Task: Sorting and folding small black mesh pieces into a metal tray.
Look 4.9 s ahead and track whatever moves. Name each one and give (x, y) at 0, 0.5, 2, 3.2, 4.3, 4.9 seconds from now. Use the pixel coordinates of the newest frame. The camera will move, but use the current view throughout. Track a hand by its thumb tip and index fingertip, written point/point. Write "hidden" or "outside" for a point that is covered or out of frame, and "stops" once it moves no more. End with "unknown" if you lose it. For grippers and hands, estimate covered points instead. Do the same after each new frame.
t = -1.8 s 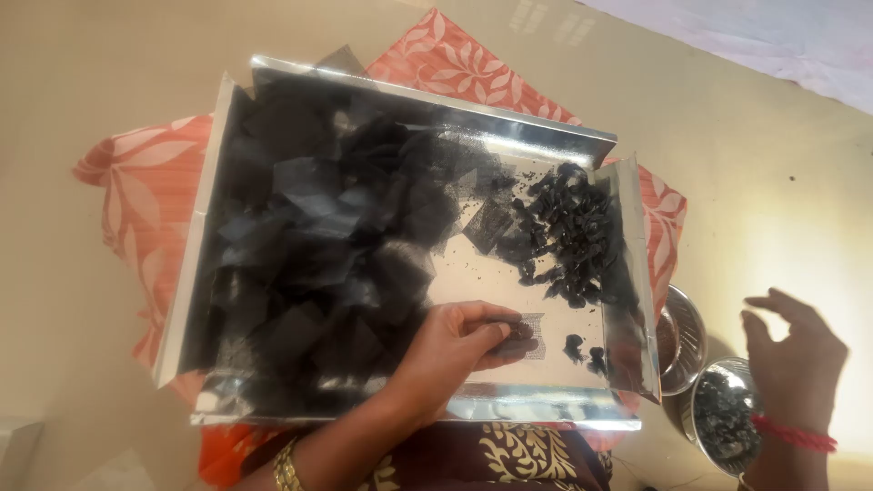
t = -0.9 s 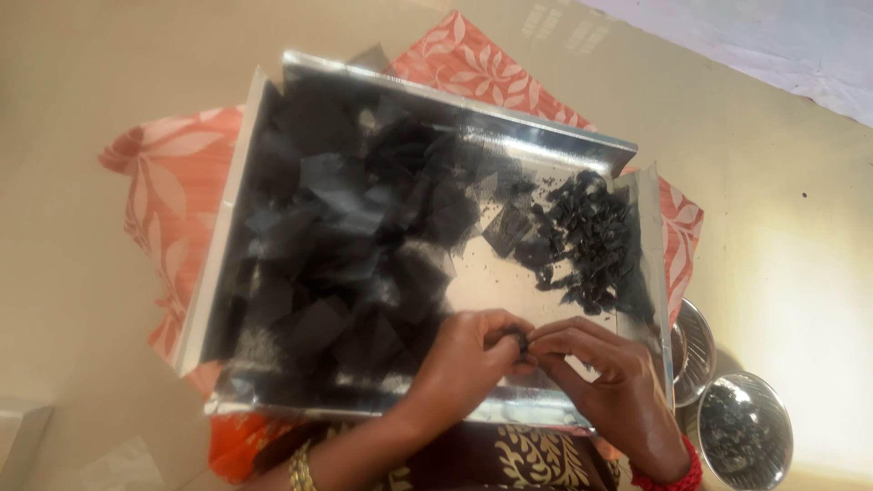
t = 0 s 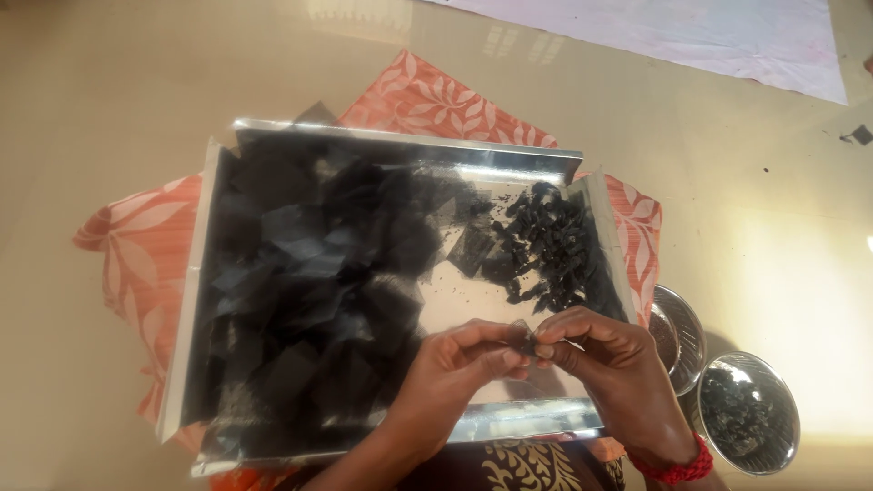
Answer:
small black mesh square: (528, 344) (512, 346) (520, 356) (525, 367) hidden hidden
left hand: (513, 354)/(526, 337) (509, 354)/(513, 347) (510, 360)/(515, 351) (520, 373)/(526, 367) (527, 391)/(531, 392) (531, 391)/(532, 384)
right hand: (549, 350)/(541, 342) (533, 358)/(522, 344) (525, 374)/(509, 342) (537, 381)/(534, 370) (531, 429)/(513, 355) (545, 376)/(541, 331)

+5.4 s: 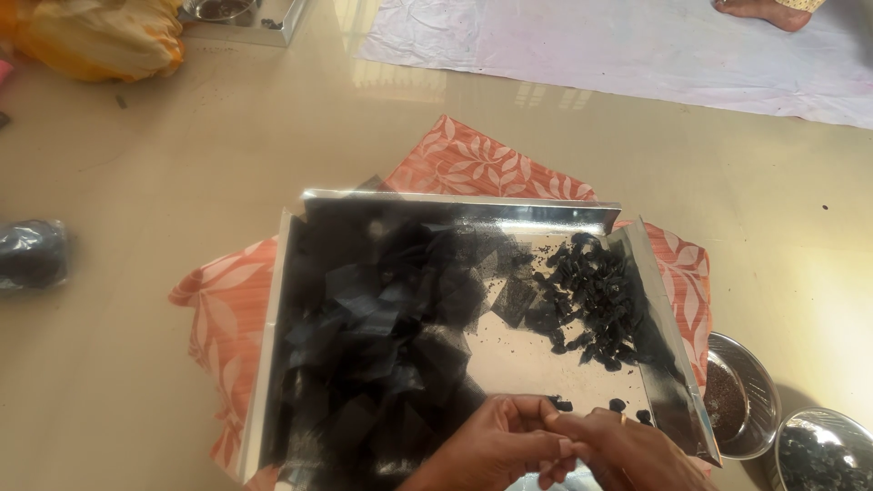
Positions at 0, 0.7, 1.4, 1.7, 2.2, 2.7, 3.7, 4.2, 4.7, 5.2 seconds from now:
small black mesh square: (514, 301) (514, 301) (514, 301) (514, 301) (501, 279) (545, 349) (545, 376) (537, 406) (537, 418) (535, 416)
left hand: (565, 438)/(558, 438) (554, 439)/(559, 438) (564, 435)/(567, 422) (559, 421)/(565, 397) (551, 426)/(564, 418) (538, 399)/(549, 396) (549, 397)/(544, 391) (532, 389)/(536, 388) (536, 398)/(541, 398) (529, 395)/(544, 386)
right hand: (585, 467)/(557, 419) (569, 484)/(546, 398) (577, 423)/(571, 414) (591, 333)/(580, 317) (506, 285)/(500, 264) (564, 341)/(551, 332) (562, 409)/(559, 365) (653, 403)/(640, 375) (690, 410)/(688, 406) (685, 408)/(686, 406)

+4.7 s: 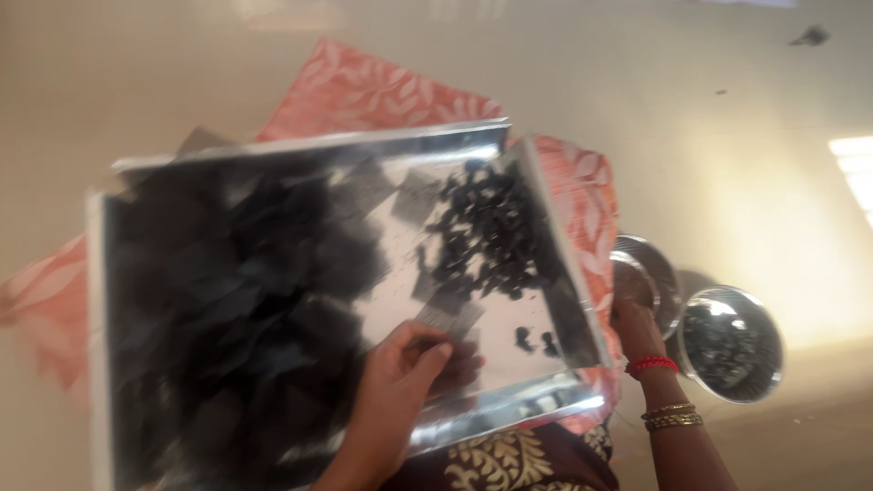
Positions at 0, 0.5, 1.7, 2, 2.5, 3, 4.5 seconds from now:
small black mesh square: (453, 363) (449, 362) (448, 364) (444, 361) (443, 358) (434, 359) (443, 353)
right hand: (613, 313)/(612, 310) (608, 312)/(610, 310) (611, 312)/(613, 310) (630, 288)/(628, 279) (466, 348)/(450, 337) (449, 361)/(436, 341) (606, 317)/(626, 294)

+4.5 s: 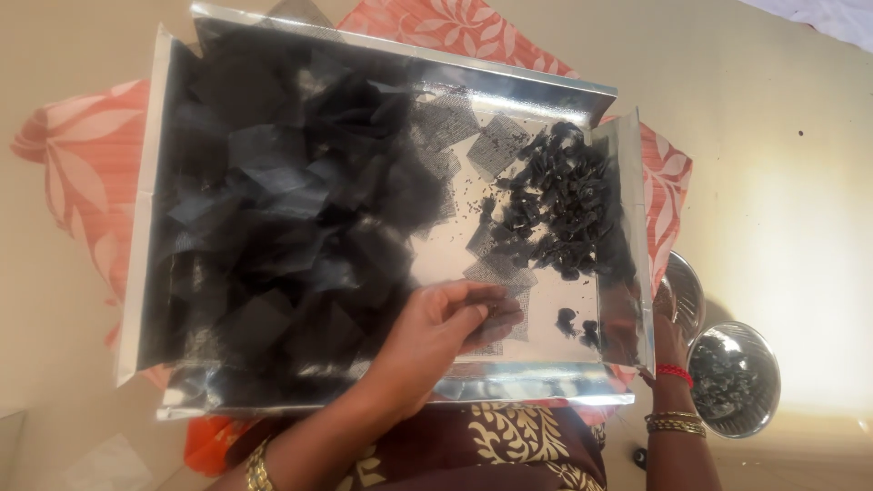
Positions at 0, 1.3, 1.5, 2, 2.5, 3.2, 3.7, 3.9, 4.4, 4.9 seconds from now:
small black mesh square: (496, 315) (517, 310) (515, 325) (519, 322) (516, 320) (510, 332) (510, 329) (513, 329) (541, 326) (552, 335)
left hand: (486, 305)/(508, 297) (501, 312)/(526, 297) (509, 315)/(531, 305) (505, 317)/(527, 308) (508, 316)/(531, 307) (507, 331)/(526, 323) (507, 335)/(514, 329) (506, 337)/(506, 328) (517, 305)/(540, 310) (535, 338)/(545, 316)
right hand: (626, 324)/(652, 307) (564, 330)/(561, 310) (537, 345)/(534, 323) (568, 332)/(561, 310) (534, 377)/(531, 317) (533, 346)/(528, 330) (526, 344)/(523, 325) (523, 341)/(522, 297) (569, 325)/(559, 307) (566, 334)/(558, 317)

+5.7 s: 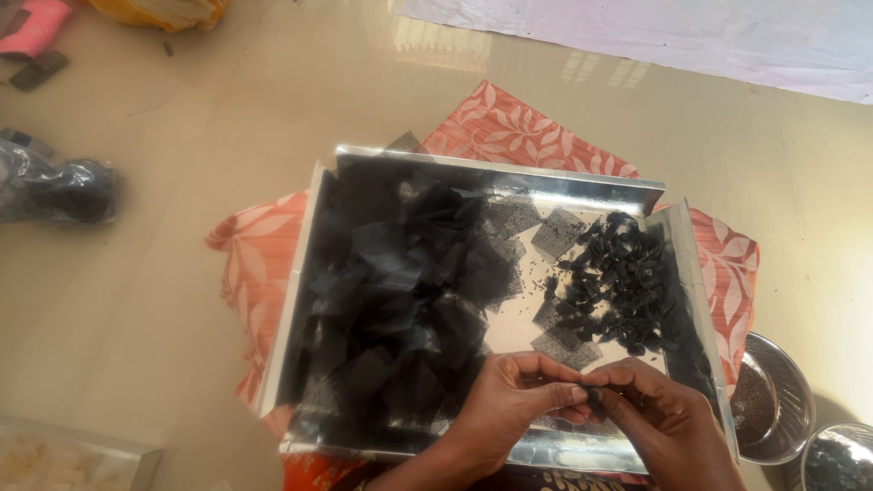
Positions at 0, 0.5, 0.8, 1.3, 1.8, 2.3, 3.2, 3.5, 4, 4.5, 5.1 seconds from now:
small black mesh square: (593, 400) (588, 397) (582, 392) (584, 395) (583, 384) (582, 394) (585, 396) (591, 407) (583, 389) (593, 410) (578, 409)
left hand: (577, 388)/(582, 384) (574, 391)/(579, 385) (573, 387)/(579, 383) (579, 394)/(585, 388) (575, 390)/(579, 381) (576, 393)/(577, 391) (570, 396)/(567, 392) (581, 411)/(581, 406) (571, 394)/(566, 387) (586, 412)/(585, 405) (571, 407)/(565, 393)
right hand: (600, 396)/(589, 384) (600, 395)/(592, 383) (601, 404)/(588, 379) (595, 408)/(586, 393) (600, 389)/(596, 383) (594, 414)/(583, 382) (594, 421)/(588, 354) (612, 432)/(598, 396) (609, 390)/(601, 379) (607, 423)/(608, 424) (590, 432)/(578, 382)

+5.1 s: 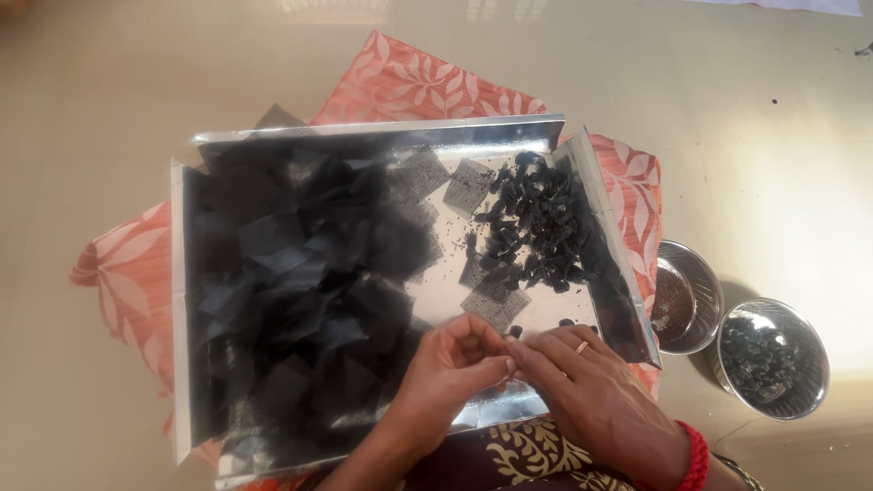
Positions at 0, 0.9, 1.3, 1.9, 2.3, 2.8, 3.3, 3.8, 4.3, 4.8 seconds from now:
small black mesh square: (468, 187) (468, 187) (462, 179) (476, 312) (489, 335) (486, 349) (495, 346) (494, 352) (493, 348) (486, 339)
left hand: (509, 364)/(502, 352) (506, 354)/(513, 333) (494, 349)/(509, 338) (465, 310)/(487, 297) (472, 326)/(484, 322) (478, 327)/(492, 326) (486, 327)/(501, 324) (482, 332)/(499, 326) (482, 332)/(501, 326) (483, 336)/(500, 319)
right hand: (530, 386)/(510, 340) (535, 231)/(531, 202) (470, 184)/(462, 143) (517, 339)/(496, 320) (531, 375)/(505, 344) (651, 306)/(650, 300) (664, 321)/(664, 324) (664, 319)/(665, 313) (721, 259)/(713, 255) (504, 340)/(496, 326)

